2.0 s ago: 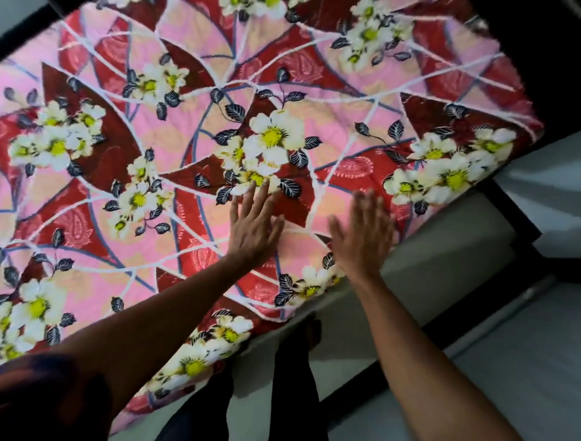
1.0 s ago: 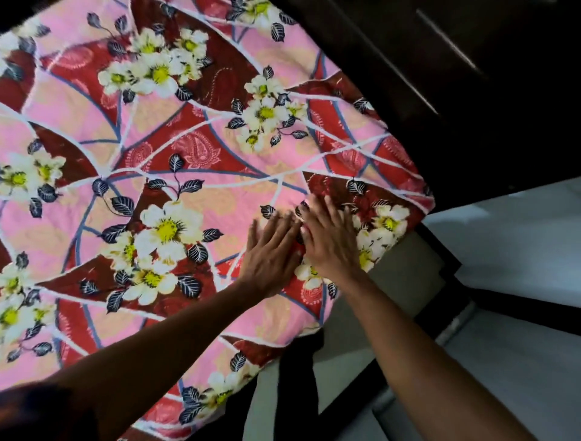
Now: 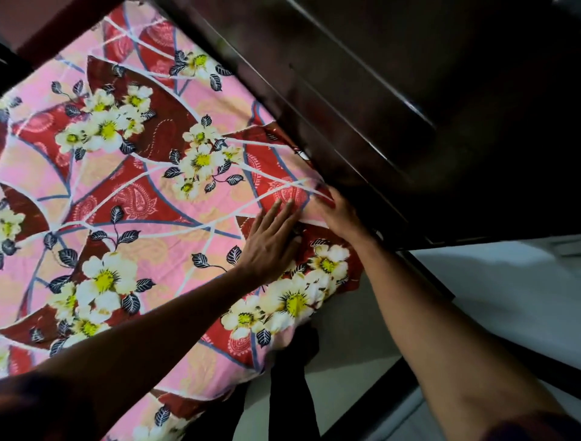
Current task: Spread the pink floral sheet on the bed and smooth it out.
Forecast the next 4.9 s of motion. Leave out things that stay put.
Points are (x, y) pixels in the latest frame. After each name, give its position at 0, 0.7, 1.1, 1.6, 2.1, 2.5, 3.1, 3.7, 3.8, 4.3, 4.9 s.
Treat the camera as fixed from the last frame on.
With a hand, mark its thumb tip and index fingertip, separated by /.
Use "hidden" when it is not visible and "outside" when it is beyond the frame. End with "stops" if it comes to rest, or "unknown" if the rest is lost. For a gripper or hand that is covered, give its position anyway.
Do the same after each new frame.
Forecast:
pink floral bed sheet: (154, 214) (174, 195) (175, 191) (158, 202) (131, 219) (131, 219) (117, 201) (109, 174) (109, 174) (129, 137) (142, 166)
left hand: (298, 237)/(297, 208) (367, 229)/(354, 222) (365, 244)/(361, 229) (291, 205)/(291, 190) (151, 161)/(139, 148) (153, 147)/(138, 135) (157, 123)/(140, 111) (99, 101)/(87, 95) (86, 95)/(70, 92) (121, 40)/(99, 33) (164, 42)/(164, 40)
right hand: (309, 196)/(321, 188) (366, 234)/(349, 240) (379, 256)/(381, 246) (363, 249)/(372, 241) (190, 172)/(189, 154) (193, 111)/(200, 96) (186, 74)/(198, 56) (148, 62)/(153, 34) (131, 57)/(129, 31) (153, 44)/(164, 21) (198, 86)/(206, 71)

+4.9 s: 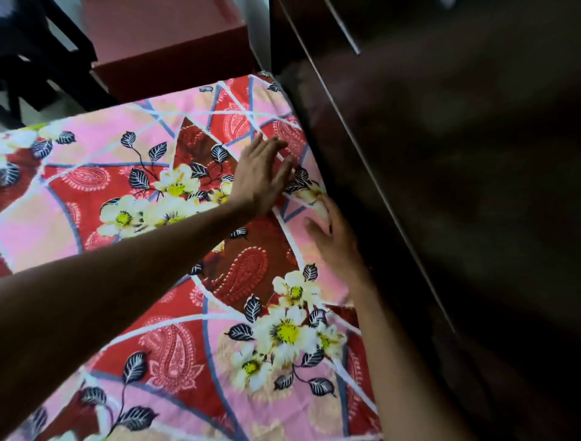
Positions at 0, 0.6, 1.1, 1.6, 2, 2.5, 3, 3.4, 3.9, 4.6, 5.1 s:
pink floral bed sheet: (191, 291) (189, 277) (197, 285) (203, 307) (210, 341) (183, 373) (164, 300) stops
left hand: (290, 157)/(284, 145) (354, 293)/(356, 269) (382, 301)/(366, 276) (398, 348)/(376, 320) outside/(402, 408) outside/(397, 437) (112, 413)/(96, 360) outside outside outside outside
right hand: (305, 217)/(317, 194) (359, 289)/(359, 275) (397, 364)/(387, 349) outside/(421, 416) outside outside (160, 429)/(174, 382) outside outside/(2, 358) outside outside

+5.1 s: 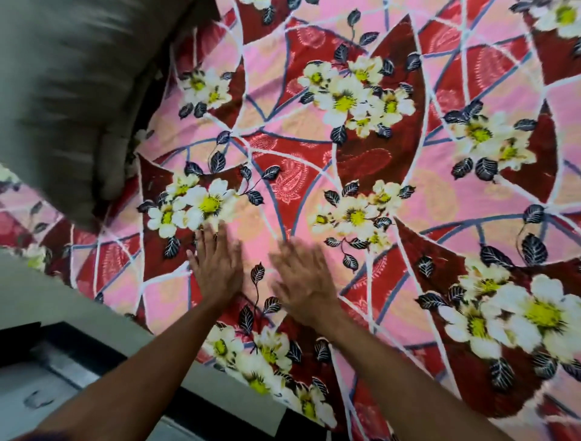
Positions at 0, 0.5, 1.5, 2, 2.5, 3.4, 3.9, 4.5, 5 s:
pink floral bed sheet: (354, 191) (354, 191) (354, 191) (354, 191) (354, 191) (354, 191) outside (21, 185) (15, 171)
left hand: (237, 241)/(220, 221) (209, 239)/(202, 224) (113, 245)/(111, 226) (77, 260)/(61, 249) (50, 225)/(43, 208) outside outside outside/(18, 160) outside
right hand: (275, 279)/(277, 251) (218, 303)/(209, 281) (125, 254)/(126, 232) (111, 304)/(112, 272) (56, 274)/(62, 252) outside outside outside outside/(4, 92)

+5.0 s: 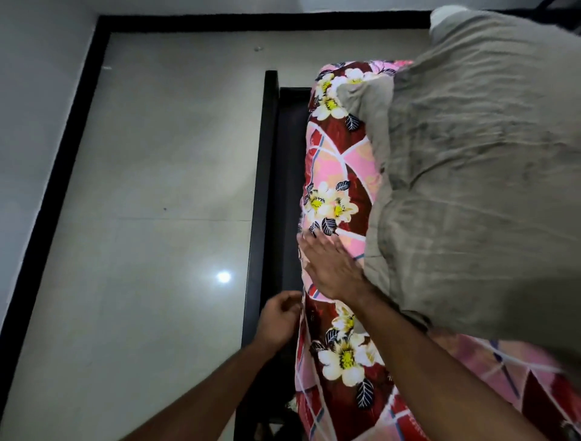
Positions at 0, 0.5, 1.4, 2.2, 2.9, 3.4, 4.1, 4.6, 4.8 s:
pink floral bed sheet: (354, 336) (349, 240) (356, 158) (368, 150) outside stops
left hand: (294, 310)/(304, 299) (325, 186)/(330, 174) (317, 85)/(325, 79) (377, 64)/(385, 67) (365, 35)/(367, 43) (447, 3)/(450, 10) outside outside outside
right hand: (307, 259)/(301, 233) (308, 218)/(305, 209) (299, 134)/(304, 114) (359, 60)/(357, 57) (423, 44)/(438, 52) (460, 50)/(478, 57) (575, 49)/outside outside outside

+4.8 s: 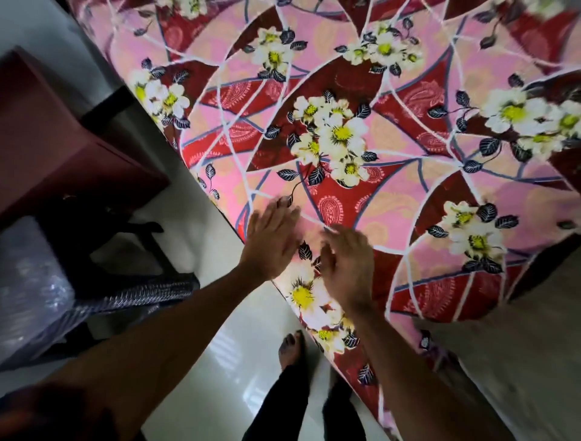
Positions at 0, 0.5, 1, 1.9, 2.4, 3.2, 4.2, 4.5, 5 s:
pink floral bed sheet: (381, 164) (381, 164) (381, 164) (381, 164) (381, 164) (381, 164) (381, 164) outside (342, 146)
left hand: (296, 236)/(294, 210) (250, 209)/(236, 196) (305, 136)/(307, 112) (227, 64)/(231, 54) (153, 46)/(138, 34) (162, 25)/(158, 12) outside outside/(90, 0) (135, 7)/outside
right hand: (328, 242)/(325, 230) (261, 268)/(247, 256) (310, 120)/(313, 108) (234, 54)/(244, 41) (227, 57)/(241, 41) (150, 85)/(162, 67) outside outside outside

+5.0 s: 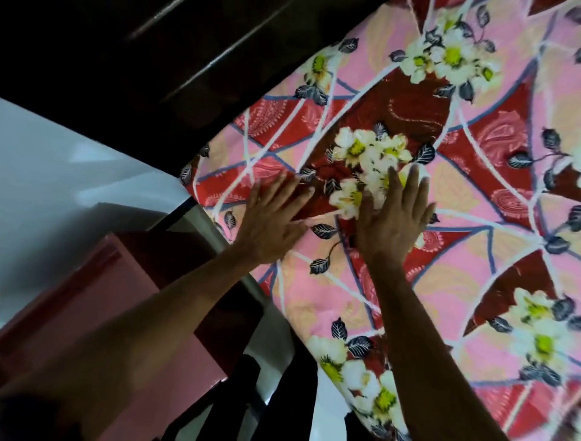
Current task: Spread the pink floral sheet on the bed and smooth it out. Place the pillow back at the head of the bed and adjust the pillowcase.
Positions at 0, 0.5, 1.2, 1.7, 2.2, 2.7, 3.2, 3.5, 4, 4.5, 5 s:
left hand: (307, 218)/(306, 187) (279, 212)/(267, 180) (399, 372)/(401, 332) (495, 432)/(511, 397) outside outside outside outside outside outside unknown
right hand: (371, 191)/(395, 172) (275, 319)/(275, 282) (464, 370)/(482, 335) outside outside outside outside unknown

